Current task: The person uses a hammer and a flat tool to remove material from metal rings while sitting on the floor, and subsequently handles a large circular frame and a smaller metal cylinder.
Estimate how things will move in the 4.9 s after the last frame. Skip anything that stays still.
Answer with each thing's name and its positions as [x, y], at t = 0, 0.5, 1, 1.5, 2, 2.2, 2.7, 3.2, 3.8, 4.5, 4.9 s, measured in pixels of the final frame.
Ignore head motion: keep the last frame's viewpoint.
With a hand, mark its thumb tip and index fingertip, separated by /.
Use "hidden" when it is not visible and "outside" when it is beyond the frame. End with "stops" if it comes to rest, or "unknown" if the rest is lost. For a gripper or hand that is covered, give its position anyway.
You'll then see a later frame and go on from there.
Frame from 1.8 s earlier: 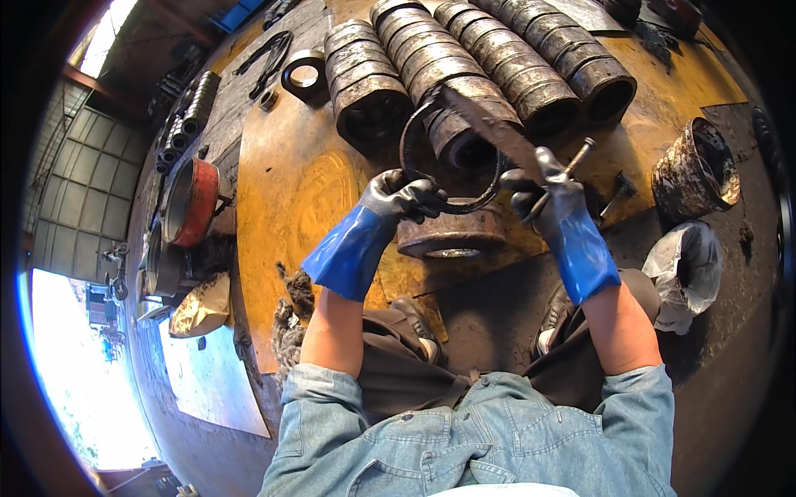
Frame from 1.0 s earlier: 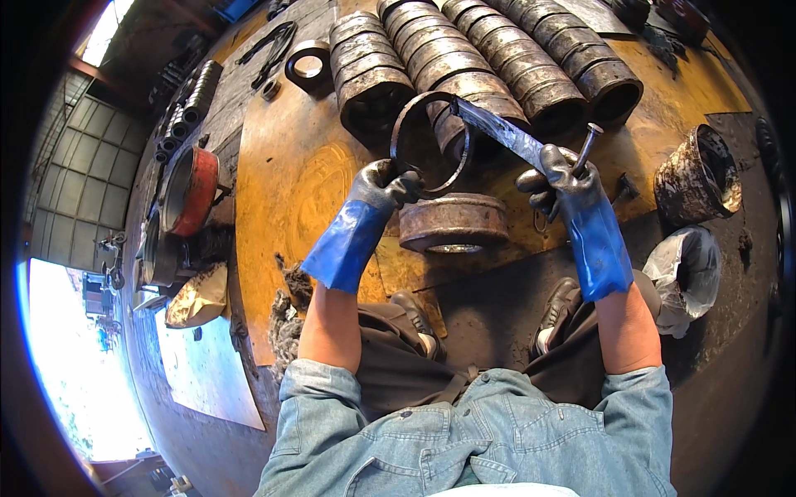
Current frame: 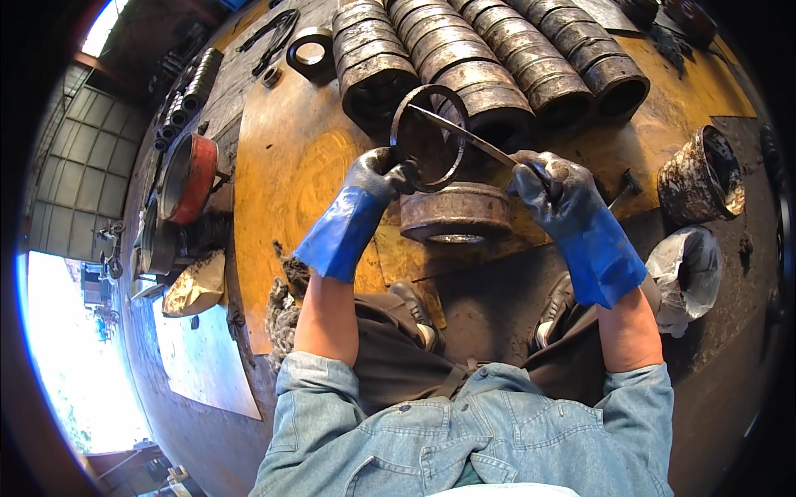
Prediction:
thin dark metal ring: [429, 138] [425, 137] [381, 96] [371, 94] [363, 88] [356, 92] [353, 91] [348, 80] [415, 100] [364, 96] [373, 107]
flat metal scraper blade: [466, 135] [453, 160] [498, 124] [487, 115] [479, 118] [449, 144] [449, 138] [464, 147] [518, 97] [716, 212] [680, 299]
steel punch with round head: [551, 189] [538, 208] [594, 155] [587, 162] [579, 172] [556, 188] [550, 191] [552, 175] [587, 160] [727, 259] [693, 312]
left hand: [406, 166]/[412, 163] [406, 166]/[410, 162] [366, 137]/[375, 133] [352, 130]/[367, 125] [350, 126]/[361, 119] [349, 126]/[359, 118] [351, 129]/[358, 120] [343, 128]/[353, 119] [388, 145]/[397, 140] [358, 142]/[370, 138] [362, 148]/[369, 148]
right hand: [520, 171]/[514, 167] [516, 188]/[505, 180] [557, 144]/[542, 151] [548, 146]/[536, 149] [534, 158]/[523, 158] [515, 171]/[504, 172] [506, 178]/[493, 180] [514, 168]/[500, 177] [555, 143]/[548, 136] [708, 251]/[707, 247] [651, 356]/[658, 345]

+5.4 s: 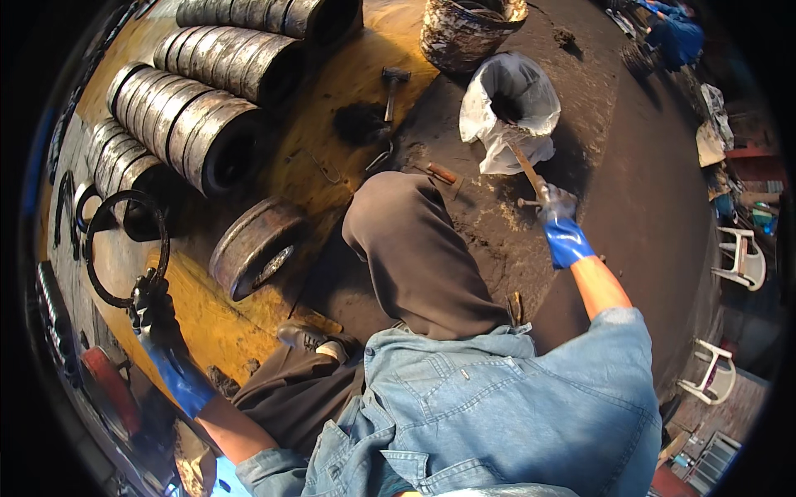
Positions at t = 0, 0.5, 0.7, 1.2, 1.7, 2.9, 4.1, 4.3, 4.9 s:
thin dark metal ring: [127, 248] [128, 243] [138, 236] [141, 218] [161, 240] [160, 191] [95, 271] [96, 276] [103, 267]
flat metal scraper blade: [526, 168] [424, 121] [377, 63] [211, 90] [164, 150] [153, 188] [154, 229] [161, 243] [164, 211]
steel punch with round head: [532, 203] [464, 138] [427, 116] [272, 50] [238, 88] [216, 143] [220, 182] [223, 195] [233, 174]
left hand: [146, 286]/[152, 286] [148, 281]/[156, 274] [150, 279]/[153, 266] [192, 275]/[189, 263] [197, 273]/[190, 263] [180, 257]/[163, 249] [122, 293]/[122, 283] [121, 301]/[119, 289] [126, 298]/[125, 285]
right hand: [538, 196]/[538, 183] [446, 148]/[445, 151] [432, 99]/[427, 102] [251, 79]/[248, 88] [215, 127]/[215, 122] [191, 176]/[193, 176] [196, 206]/[197, 212] [197, 215]/[200, 219] [206, 187]/[200, 196]

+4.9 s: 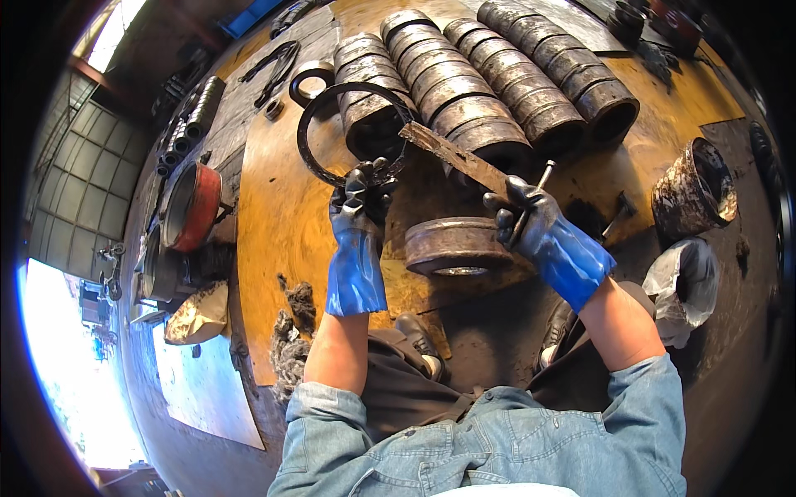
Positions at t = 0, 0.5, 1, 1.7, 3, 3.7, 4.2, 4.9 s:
thin dark metal ring: [356, 134] [379, 143] [394, 148] [409, 170] [434, 179] [423, 142] [536, 146] [727, 184]
flat metal scraper blade: [458, 159] [470, 150] [483, 156] [461, 154] [485, 147] [469, 158] [543, 130] [732, 176]
steel punch with round head: [536, 191] [549, 184] [555, 175] [545, 175] [510, 199] [556, 172] [618, 179] [755, 184]
left hand: [353, 175]/[360, 167] [369, 181]/[379, 178] [389, 190]/[394, 189] [405, 202]/[406, 204] [410, 216]/[414, 211] [415, 191]/[417, 182] [465, 192]/[465, 177] [415, 207]/[415, 195]
right hand: [510, 180]/[495, 179] [522, 167]/[506, 170] [529, 163]/[519, 166] [511, 179]/[499, 180] [517, 188]/[511, 168] [520, 173]/[510, 180] [598, 158]/[578, 162] [742, 181]/[735, 184]

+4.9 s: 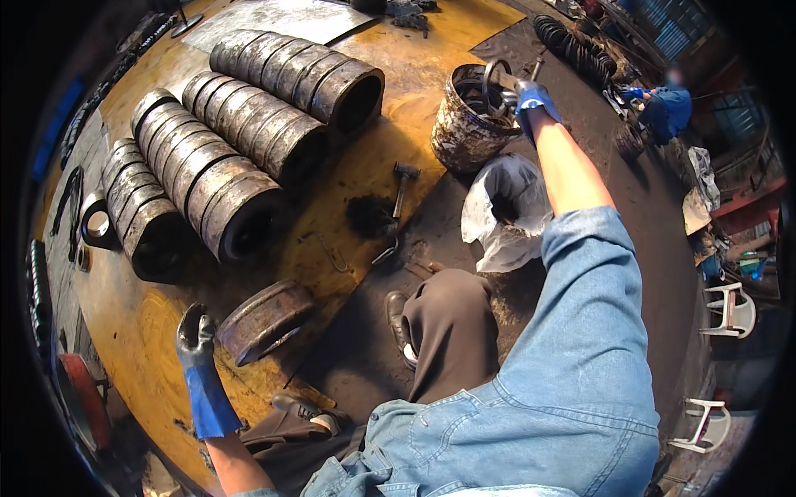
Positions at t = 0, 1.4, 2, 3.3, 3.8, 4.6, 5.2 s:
flat metal scraper blade: [500, 80] [200, 303] [228, 275] [342, 233] [330, 227] stops
steel punch with round head: [535, 72] hidden hidden [367, 250] stops
heavy rusty bearing housing: [266, 322] [266, 322] [254, 330] [269, 319] [275, 319] [251, 320] [245, 314]
left hand: [202, 319]/[197, 305] [171, 369]/[169, 370] [223, 370]/[236, 355] [233, 364]/[242, 349] [267, 371]/[254, 362] [207, 331]/[212, 325] [216, 317]/[220, 321]
right hand: [516, 78]/[508, 85] [225, 316]/[218, 305] [247, 289]/[245, 280] [354, 239]/[342, 248] [377, 232]/[383, 235] [266, 284]/[268, 286] [273, 303]/[266, 290]

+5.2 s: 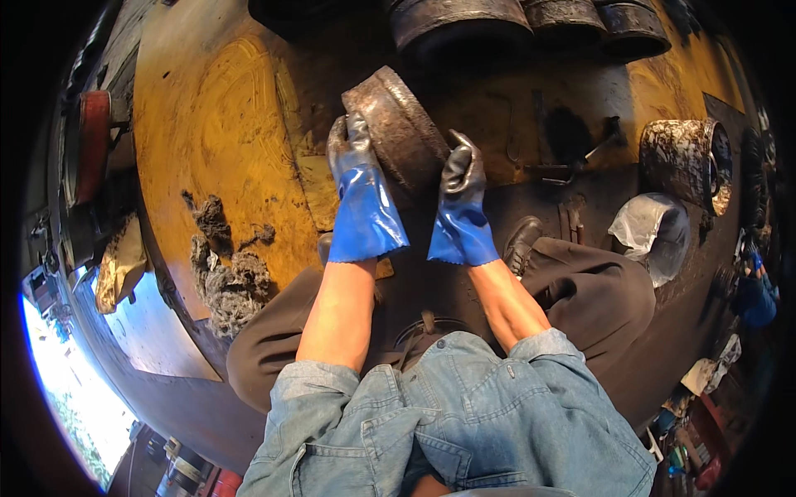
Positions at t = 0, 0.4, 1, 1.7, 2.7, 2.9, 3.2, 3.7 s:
heavy rusty bearing housing: [397, 134] [383, 153] [354, 171] [345, 168] [352, 154] stops
left hand: [356, 114]/[350, 118] [308, 145]/[317, 141] [281, 194]/[294, 187] [270, 171]/[280, 165] [282, 151]/[310, 145] [282, 149]/[303, 145] [222, 111]/[233, 101] [154, 136]/[188, 111]
right hand: [451, 153]/[458, 133] [400, 182]/[406, 163] [450, 190]/[433, 184] [414, 253]/[407, 249] [411, 178]/[420, 165] [430, 168]/[420, 175] [514, 122]/[514, 125] [564, 170]/[567, 169]

